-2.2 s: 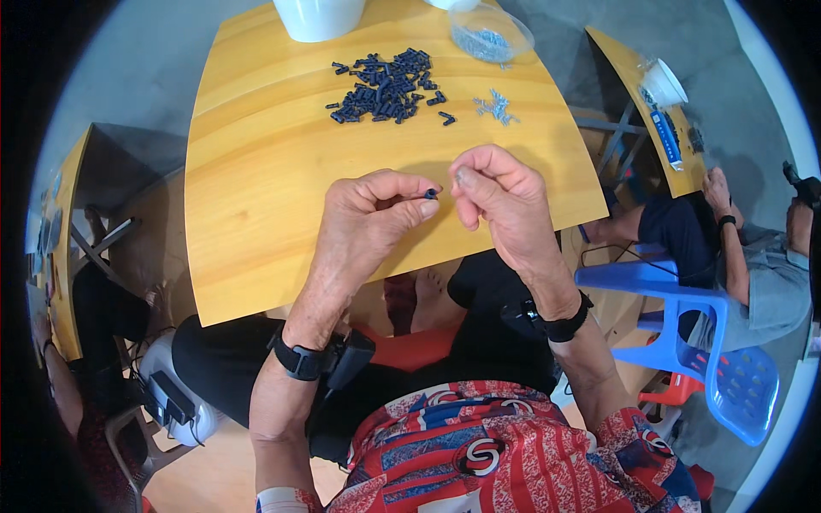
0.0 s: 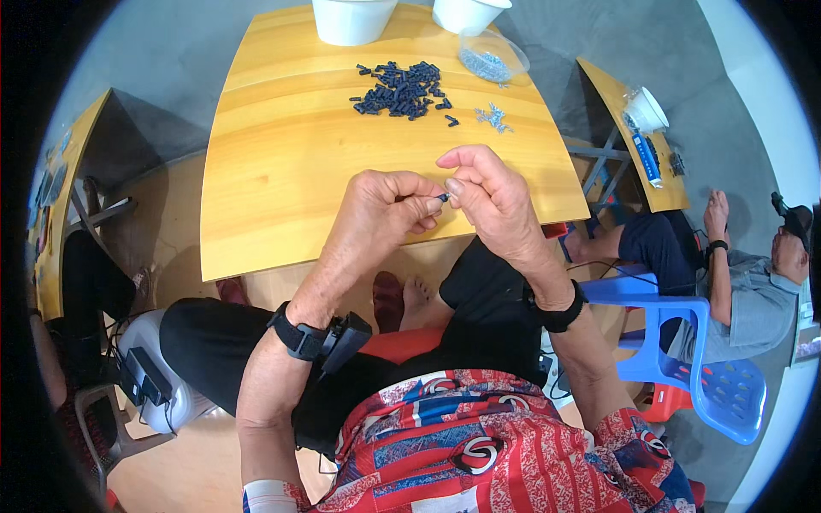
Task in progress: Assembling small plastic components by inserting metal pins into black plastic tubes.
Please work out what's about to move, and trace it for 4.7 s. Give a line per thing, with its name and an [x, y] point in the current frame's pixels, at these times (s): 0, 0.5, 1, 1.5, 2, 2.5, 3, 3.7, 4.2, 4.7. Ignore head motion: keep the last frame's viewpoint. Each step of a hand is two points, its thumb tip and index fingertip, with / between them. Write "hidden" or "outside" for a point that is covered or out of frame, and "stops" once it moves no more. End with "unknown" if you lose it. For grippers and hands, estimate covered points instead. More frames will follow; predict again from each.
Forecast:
black plastic tube: [443, 198] [443, 198] [444, 199] [442, 203] [439, 184] [443, 187] [457, 192] [459, 201] [457, 193] [466, 203]
small metal pin: [449, 196] [449, 197] [449, 198] [448, 195] [447, 193] [446, 190] [458, 192] [460, 201] [458, 193] [468, 203]
left hand: [434, 201]/[438, 201] [433, 201]/[441, 202] [435, 203]/[442, 204] [433, 207]/[440, 209] [432, 189]/[436, 194] [438, 190]/[441, 193] [447, 196]/[452, 196] [454, 207]/[458, 201] [450, 201]/[456, 200] [458, 206]/[464, 205]
right hand: [454, 186]/[447, 168] [454, 186]/[447, 169] [454, 188]/[445, 170] [447, 194]/[443, 173] [448, 181]/[447, 163] [462, 193]/[457, 183] [470, 199]/[465, 191] [467, 197]/[461, 197] [466, 193]/[459, 192] [475, 202]/[465, 199]

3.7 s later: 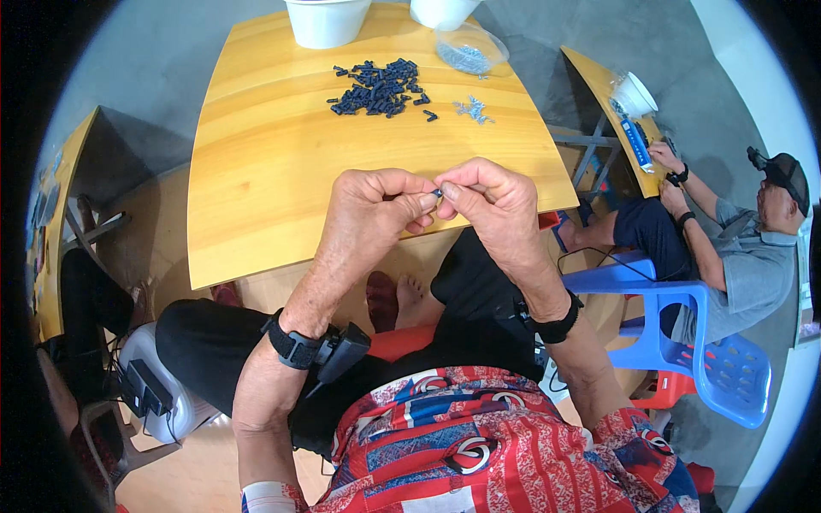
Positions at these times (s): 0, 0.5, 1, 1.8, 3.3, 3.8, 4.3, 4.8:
black plastic tube: [437, 194] [436, 187] [445, 195] [441, 199] [404, 167] [393, 158] stops
small metal pin: [439, 194] [437, 187] [446, 195] [442, 197] [407, 168] [395, 158] stops
black plastic tube: [432, 118] [432, 118] [432, 118] [432, 118] [432, 118] [432, 125] [432, 127] [414, 146]
left hand: [432, 200]/[437, 194] [428, 194]/[435, 193] [437, 199]/[443, 198] [434, 200]/[443, 202] [399, 176]/[405, 176] [386, 164]/[390, 159] [388, 165]/[394, 164] [392, 166]/[397, 165]
right hand: [445, 190]/[439, 189] [444, 186]/[437, 185] [454, 194]/[444, 192] [450, 199]/[440, 193] [451, 136]/[446, 133] [440, 123]/[436, 117] [436, 133]/[438, 132] [422, 138]/[413, 146]

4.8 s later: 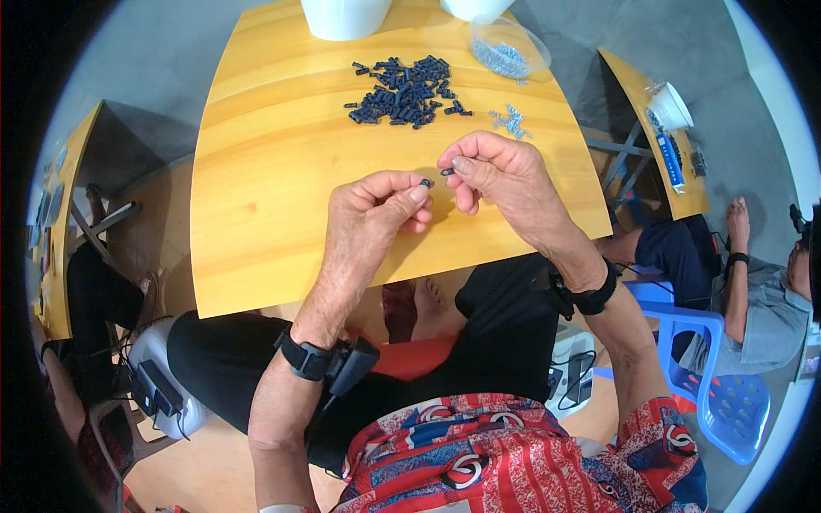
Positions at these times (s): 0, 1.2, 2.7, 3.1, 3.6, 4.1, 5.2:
black plastic tube: [446, 172] [434, 190] hidden [429, 181] stops
left hand: [419, 190]/[425, 187] [427, 199]/[435, 195] [423, 195]/[430, 197] [421, 190]/[428, 192] [420, 195]/[428, 197] [418, 190]/[423, 188] [422, 197]/[434, 208]
right hand: [456, 162]/[444, 169] [442, 183]/[436, 188] [431, 184]/[430, 184] [443, 183]/[439, 174] [438, 201]/[432, 190] [433, 202]/[438, 175] [433, 212]/[449, 198]

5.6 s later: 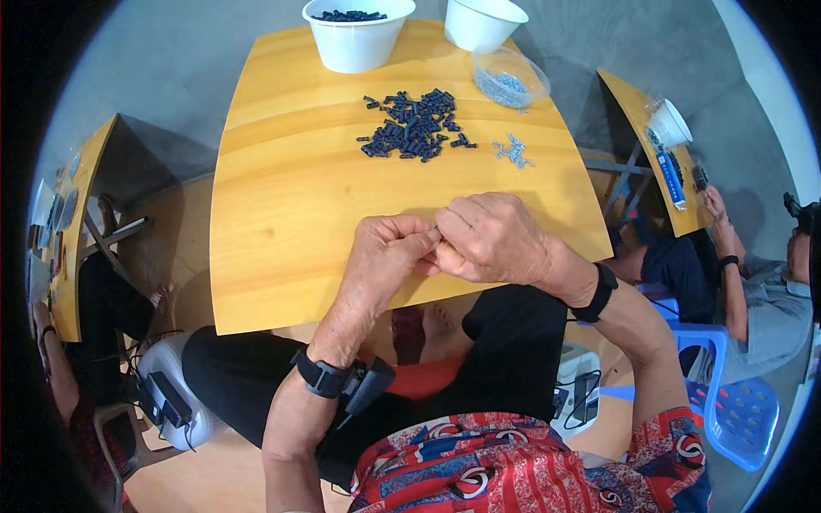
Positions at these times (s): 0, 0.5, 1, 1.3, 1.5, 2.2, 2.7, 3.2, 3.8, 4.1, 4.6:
black plastic tube: [435, 232] [453, 239] [472, 246] [634, 218] hidden hidden hidden hidden hidden hidden hidden
black plastic tube: [445, 223] [459, 232] [473, 240] [636, 213] hidden hidden hidden hidden hidden hidden hidden
black plastic tube: [455, 144] [455, 144] [455, 144] [455, 144] [455, 144] [455, 144] [455, 144] [453, 169] [450, 196] [448, 216] [452, 215]
left hand: [433, 236]/[444, 245] [437, 248]/[449, 251] [463, 243]/[468, 249] [453, 237]/[460, 238] [444, 226]/[450, 227] [444, 226]/[450, 225] [452, 234]/[458, 231] [451, 228]/[456, 225] [440, 217]/[443, 218] [437, 209]/[445, 212] [437, 210]/[446, 215]
right hand: [446, 249]/[465, 241] [439, 269]/[460, 255] [480, 258]/[488, 241] [629, 229]/[633, 211] [618, 221]/[620, 207] [567, 180]/[558, 175] [471, 133]/[466, 128] [468, 170]/[466, 166] [451, 226]/[455, 215] [457, 223]/[462, 217] [459, 224]/[466, 218]

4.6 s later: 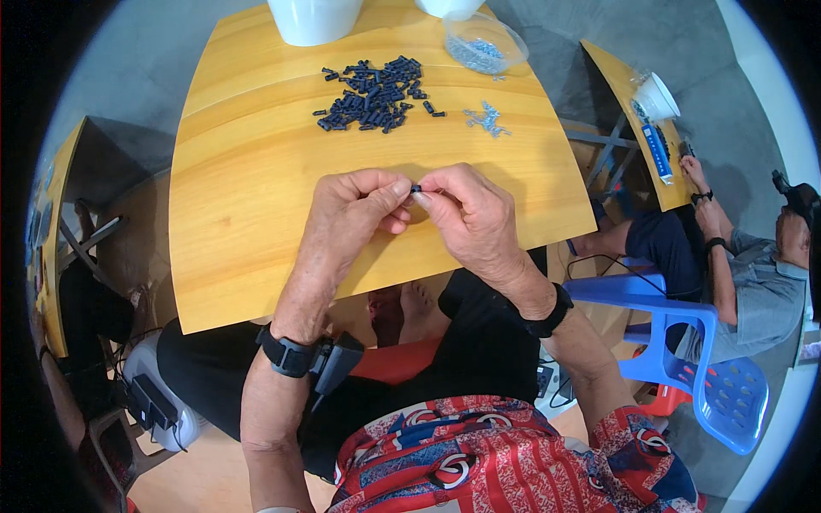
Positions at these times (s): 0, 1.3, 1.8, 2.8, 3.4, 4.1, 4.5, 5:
black plastic tube: [416, 189] [418, 195] [420, 196] [421, 197] [421, 197] [420, 195] [423, 195] [428, 202]
small metal pin: hidden hidden hidden hidden [464, 154] [452, 181] [437, 188] [434, 201]
left hand: [400, 184]/[411, 189] [411, 200]/[414, 197] [414, 202]/[417, 202] [414, 202]/[418, 206] [414, 203]/[419, 207] [413, 203]/[417, 202] [417, 204]/[422, 198] [420, 210]/[430, 205]
right hand: [425, 198]/[432, 191] [481, 139]/[476, 130] [477, 139]/[473, 129] [474, 153]/[472, 144] [472, 160]/[471, 153] [458, 182]/[450, 172] [446, 189]/[434, 181] [439, 198]/[431, 186]

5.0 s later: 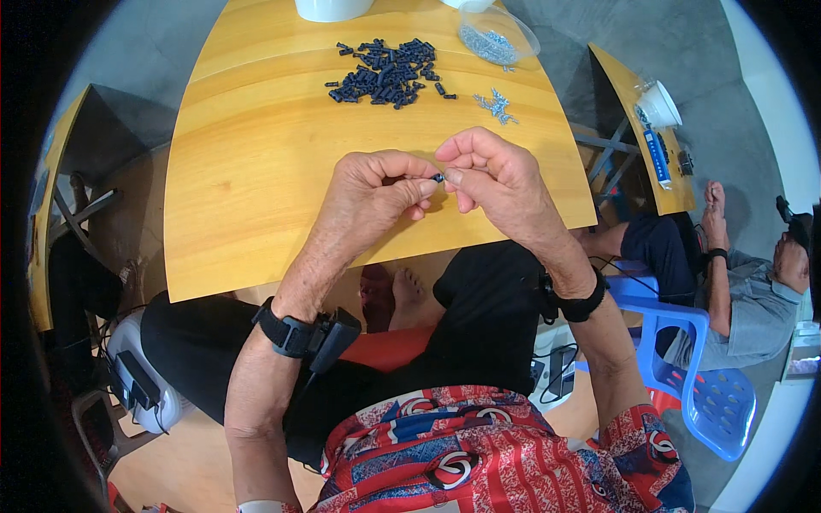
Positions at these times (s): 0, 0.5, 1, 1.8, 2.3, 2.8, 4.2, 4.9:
black plastic tube: [437, 177] [435, 183] [435, 170] [430, 185] [451, 148] [470, 118] [461, 122] [461, 129]
small metal pin: [443, 177] [440, 173] [438, 170] [431, 185] [453, 149] [472, 119] hidden hidden
black plastic tube: [450, 96] [450, 96] [450, 96] [450, 96] [450, 96] [450, 96] [475, 104] [471, 117]
left hand: [429, 185]/[439, 181] [432, 188]/[437, 189] [427, 176]/[432, 180] [418, 190]/[423, 191] [465, 177]/[471, 181] [464, 123]/[468, 125] [452, 125]/[457, 124] [455, 132]/[461, 131]
right hand: [448, 175]/[441, 163] [444, 175]/[441, 162] [459, 179]/[455, 169] [447, 196]/[445, 191] [492, 189]/[493, 186] [529, 132]/[520, 131] [482, 107]/[482, 110] [472, 114]/[475, 118]

